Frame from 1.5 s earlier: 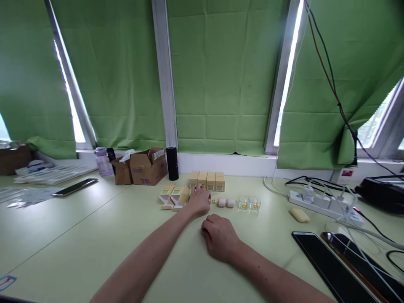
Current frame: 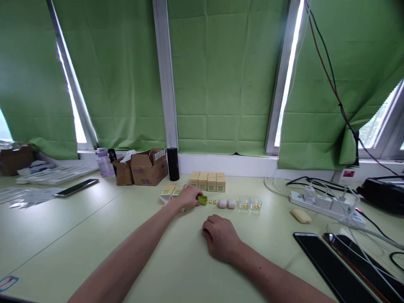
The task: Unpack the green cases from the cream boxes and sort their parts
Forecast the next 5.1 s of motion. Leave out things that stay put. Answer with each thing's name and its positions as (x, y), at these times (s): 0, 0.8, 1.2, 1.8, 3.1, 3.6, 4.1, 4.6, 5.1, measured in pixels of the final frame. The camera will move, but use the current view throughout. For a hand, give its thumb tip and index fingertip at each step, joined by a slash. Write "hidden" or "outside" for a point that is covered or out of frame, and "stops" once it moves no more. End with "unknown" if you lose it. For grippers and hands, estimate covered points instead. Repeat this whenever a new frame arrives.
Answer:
left hand: (199, 205)/(203, 198) (195, 203)/(202, 195) (207, 200)/(211, 190) (216, 208)/(221, 204) (234, 231)/(244, 218) unknown
right hand: (207, 232)/(206, 235) (207, 232)/(206, 236) (208, 232)/(207, 235) (235, 209)/(231, 206) (244, 205)/(243, 194) (241, 205)/(243, 192) (240, 200)/(242, 190) (230, 192)/(228, 183) (224, 188)/(221, 182)

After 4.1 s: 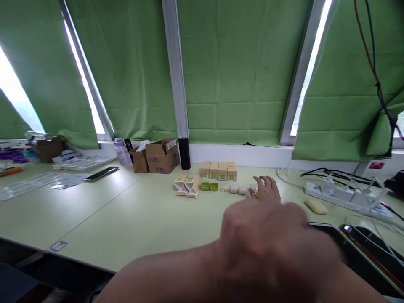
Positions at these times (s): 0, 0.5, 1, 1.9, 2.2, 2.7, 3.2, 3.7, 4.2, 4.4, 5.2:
cream box with green label: (232, 174) (232, 174) (231, 172) (233, 168) (229, 191) (228, 201) (228, 202) (230, 202) (229, 201) (228, 202) (231, 197)
right hand: (253, 188)/(254, 178) (243, 179)/(240, 171) (236, 176)/(233, 170) (238, 171)/(237, 162) (231, 191)/(231, 183) (233, 211)/(230, 196) (235, 208)/(232, 197) (241, 198)/(240, 195) (241, 197)/(239, 195) (240, 197)/(239, 194) (237, 201)/(237, 187)

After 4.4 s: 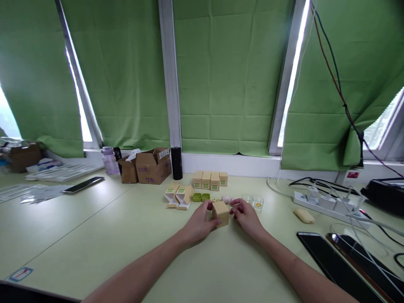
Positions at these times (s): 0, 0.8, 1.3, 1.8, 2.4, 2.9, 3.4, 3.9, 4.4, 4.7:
left hand: (220, 220)/(217, 208) (220, 214)/(219, 207) (219, 213)/(220, 210) (220, 219)/(221, 208) (220, 223)/(224, 208) (219, 221)/(218, 199) (218, 221)/(218, 200) (219, 222)/(219, 202) (222, 225)/(225, 202) (220, 220)/(224, 202)
right hand: (232, 208)/(231, 205) (228, 213)/(228, 198) (229, 219)/(225, 200) (235, 215)/(230, 198) (242, 209)/(228, 200) (239, 210)/(228, 203) (232, 216)/(224, 208) (230, 214)/(225, 208) (232, 214)/(230, 216) (231, 211)/(230, 215)

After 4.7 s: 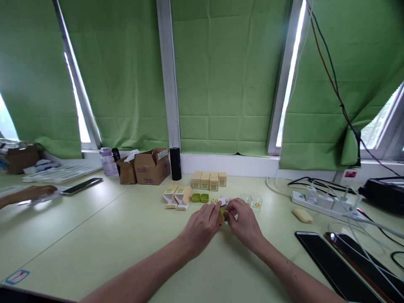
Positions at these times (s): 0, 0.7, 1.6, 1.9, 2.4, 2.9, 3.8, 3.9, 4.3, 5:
cream box with green label: (220, 215) (216, 200) (213, 198) (212, 200) (217, 205) (222, 201) (220, 201) stops
green case lid: (224, 211) (235, 203) (228, 216) stops
clear case base: hidden (230, 207) (228, 224) stops
left hand: (218, 221)/(222, 202) (210, 209)/(211, 189) (205, 197)/(211, 196) (206, 198)/(213, 197) (208, 200)/(216, 197) (214, 212)/(215, 192) (218, 214)/(217, 193) stops
right hand: (229, 211)/(228, 215) (237, 194)/(239, 200) (230, 210)/(229, 212) (229, 206)/(227, 203) (225, 204)/(221, 204) (228, 200)/(225, 201) (226, 202)/(225, 201) (225, 203)/(225, 201) (224, 204)/(225, 201) (222, 206)/(225, 202)

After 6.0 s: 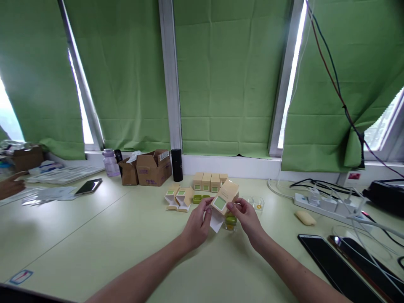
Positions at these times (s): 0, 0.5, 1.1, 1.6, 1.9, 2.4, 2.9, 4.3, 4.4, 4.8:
cream box with green label: (223, 200) (223, 203) (223, 205) (224, 205) (225, 207) (226, 209) (225, 207) (201, 178) (193, 185) (176, 214)
left hand: (213, 207)/(217, 200) (220, 214)/(215, 197) (223, 219)/(216, 198) (224, 223)/(215, 196) (217, 207)/(220, 213) (219, 210)/(220, 215) (216, 207)/(211, 211) (189, 184)/(186, 189) (183, 187)/(179, 195) (170, 210)/(162, 222)
right hand: (229, 202)/(229, 202) (228, 203)/(227, 201) (228, 202)/(224, 211) (228, 201)/(224, 204) (230, 201)/(225, 202) (231, 202)/(226, 202) (232, 200)/(228, 205) (239, 202)/(235, 208) stops

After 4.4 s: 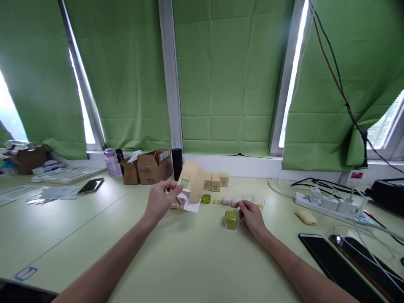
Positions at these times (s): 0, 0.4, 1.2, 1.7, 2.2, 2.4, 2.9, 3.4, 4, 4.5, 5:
cream box with green label: (191, 184) (175, 213) (174, 219) stops
green case lid: (231, 216) (231, 216) (231, 216) (231, 216) (232, 208) (234, 201) (231, 202) (222, 205) (222, 209) stops
clear case base: (231, 226) (231, 226) (231, 226) (231, 224) (232, 217) (235, 206) (234, 208) (229, 205) (227, 208) stops
left hand: (183, 186)/(178, 194) (170, 209)/(163, 221) (164, 208)/(157, 220) (208, 206)/(210, 205) (215, 202)/(217, 201) (216, 205)/(217, 203) (219, 205)/(220, 206) (219, 205)/(218, 204) (215, 204)/(216, 204) stops
right hand: (238, 201)/(235, 208) (237, 202)/(234, 208) (237, 202)/(234, 209) (233, 205)/(232, 208) (233, 214)/(230, 206) (242, 201)/(233, 199) (237, 202)/(232, 195) (224, 211)/(233, 191) (222, 217)/(227, 196) (222, 218)/(225, 198) (223, 219)/(225, 199)

